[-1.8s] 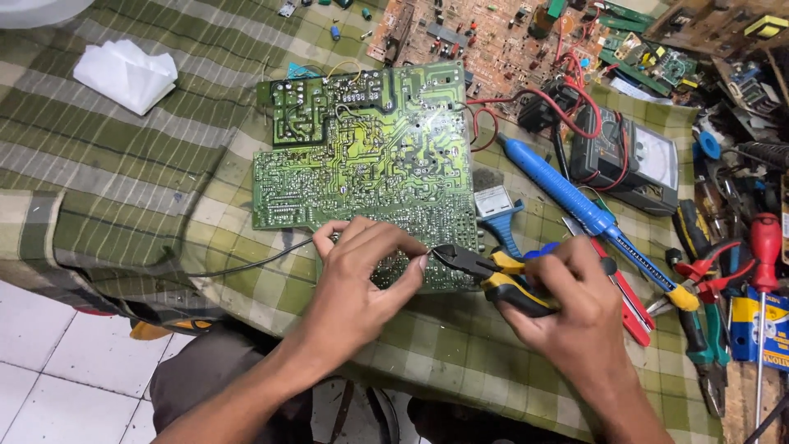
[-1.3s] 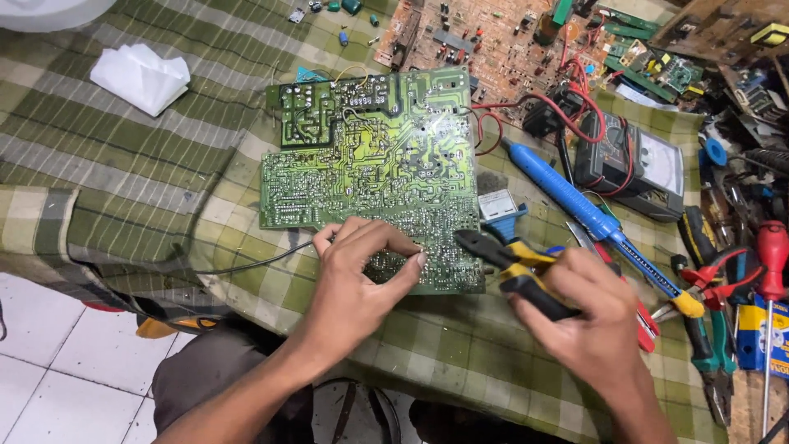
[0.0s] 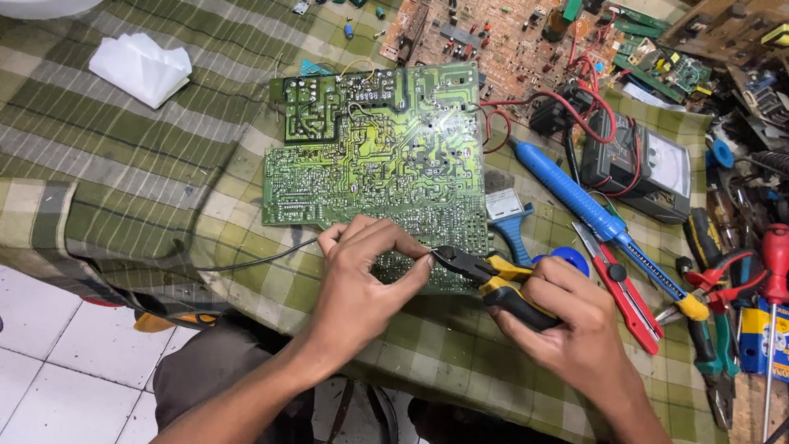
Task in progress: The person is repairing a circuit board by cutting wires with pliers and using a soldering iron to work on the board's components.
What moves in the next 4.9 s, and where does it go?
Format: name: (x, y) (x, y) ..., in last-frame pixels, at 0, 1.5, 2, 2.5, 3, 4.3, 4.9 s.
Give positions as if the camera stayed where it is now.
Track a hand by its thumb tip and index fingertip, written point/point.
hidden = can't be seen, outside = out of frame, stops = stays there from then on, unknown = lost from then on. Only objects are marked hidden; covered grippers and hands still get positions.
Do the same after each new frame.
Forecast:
yellow and black cutting pliers: (488, 276) (490, 276) (497, 278) (497, 275) (494, 282) (556, 243) (530, 263)
left hand: (429, 266)/(418, 263) (429, 270)/(423, 264) (435, 265)/(435, 257) (433, 259)/(437, 254) (433, 259)/(435, 254) (442, 264)/(442, 261) (435, 263)/(440, 239)
right hand: (497, 301)/(537, 317) (502, 298)/(542, 315) (508, 302)/(544, 316) (507, 295)/(546, 319) (494, 313)/(529, 328) (547, 270)/(593, 302) (536, 290)/(570, 297)

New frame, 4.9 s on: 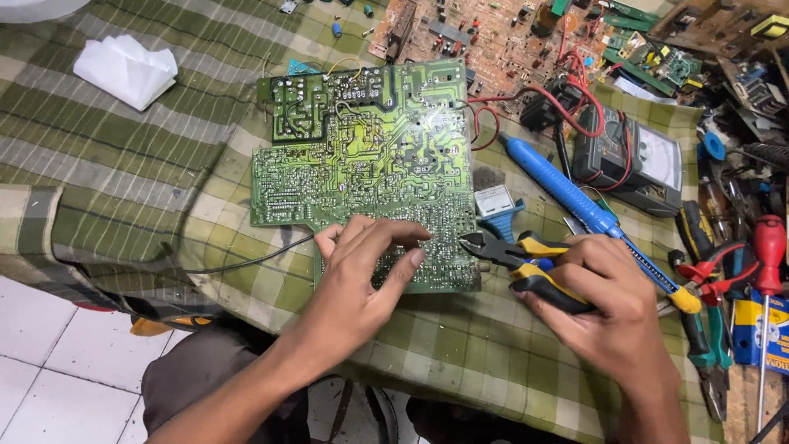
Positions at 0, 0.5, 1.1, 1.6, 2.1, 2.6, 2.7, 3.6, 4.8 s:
yellow and black cutting pliers: (517, 259) (509, 267) (497, 271) (489, 273) (484, 275) (485, 276) (482, 277) (546, 244) (497, 274)
left hand: (420, 261)/(426, 237) (416, 269)/(451, 252) (427, 267)/(429, 252) (418, 271)/(424, 247) (424, 271)/(419, 236) (426, 270)/(421, 236) (425, 272)/(422, 236) (423, 268)/(426, 246) (421, 271)/(418, 254)
right hand: (522, 286)/(556, 291) (515, 295)/(550, 295) (505, 299)/(535, 302) (494, 304)/(531, 307) (492, 307)/(529, 308) (491, 305)/(526, 310) (496, 304)/(530, 305) (543, 267)/(580, 266) (503, 302)/(538, 311)

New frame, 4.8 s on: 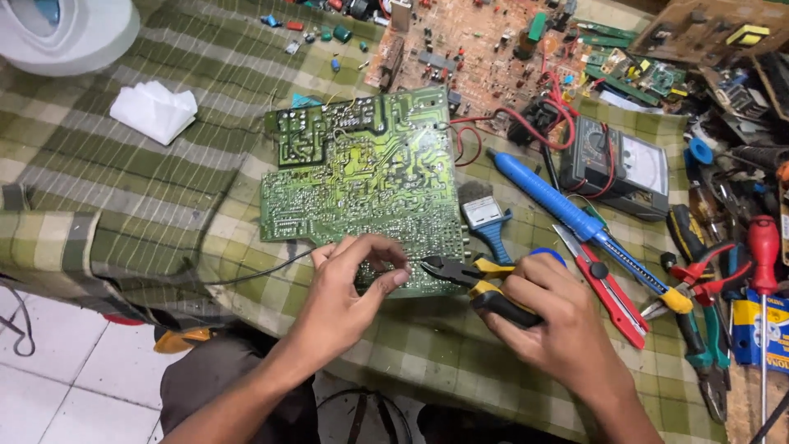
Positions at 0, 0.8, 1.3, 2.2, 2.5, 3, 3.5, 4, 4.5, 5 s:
right hand: (482, 303)/(514, 310) (474, 305)/(506, 314) (473, 306)/(502, 313) (471, 308)/(501, 316) (481, 310)/(497, 290) (481, 318)/(490, 279) (493, 296)/(515, 267) (474, 299)/(506, 312) (472, 300)/(508, 315) (480, 304)/(514, 323)

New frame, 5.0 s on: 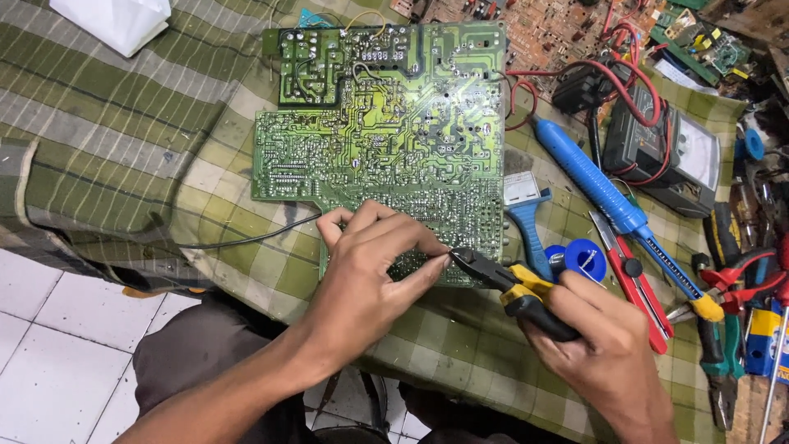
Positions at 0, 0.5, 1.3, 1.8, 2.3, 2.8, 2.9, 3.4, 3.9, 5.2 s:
left hand: (448, 270)/(442, 255) (448, 270)/(439, 259) (440, 260)/(444, 247) (443, 261)/(445, 247) (437, 256)/(443, 247) (445, 257)/(446, 253) (445, 261)/(446, 255) (443, 263)/(445, 249) (450, 258)/(453, 246) (463, 261)/(457, 248)
right hand: (523, 304)/(565, 333) (517, 301)/(562, 323) (517, 303)/(560, 329) (505, 316)/(534, 332) (529, 291)/(564, 330) (510, 323)/(542, 337) (506, 323)/(538, 331) (513, 309)/(559, 335) (519, 314)/(560, 335) (515, 326)/(530, 349)

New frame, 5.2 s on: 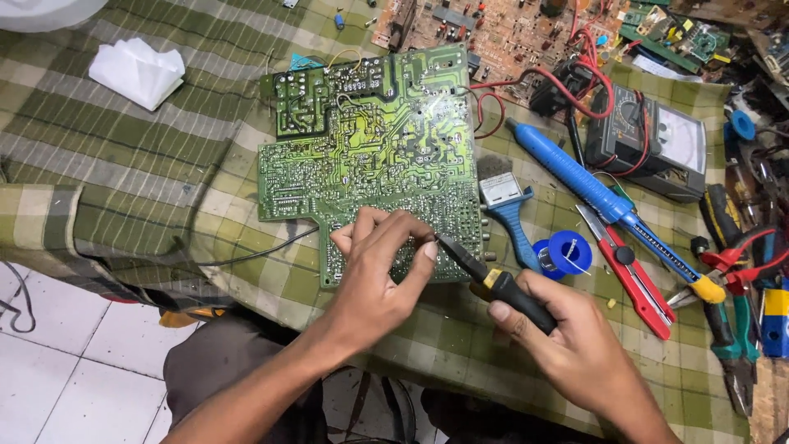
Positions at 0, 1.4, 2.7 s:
right hand: (494, 309)/(511, 330) (494, 314)/(518, 318) (502, 306)/(547, 319)

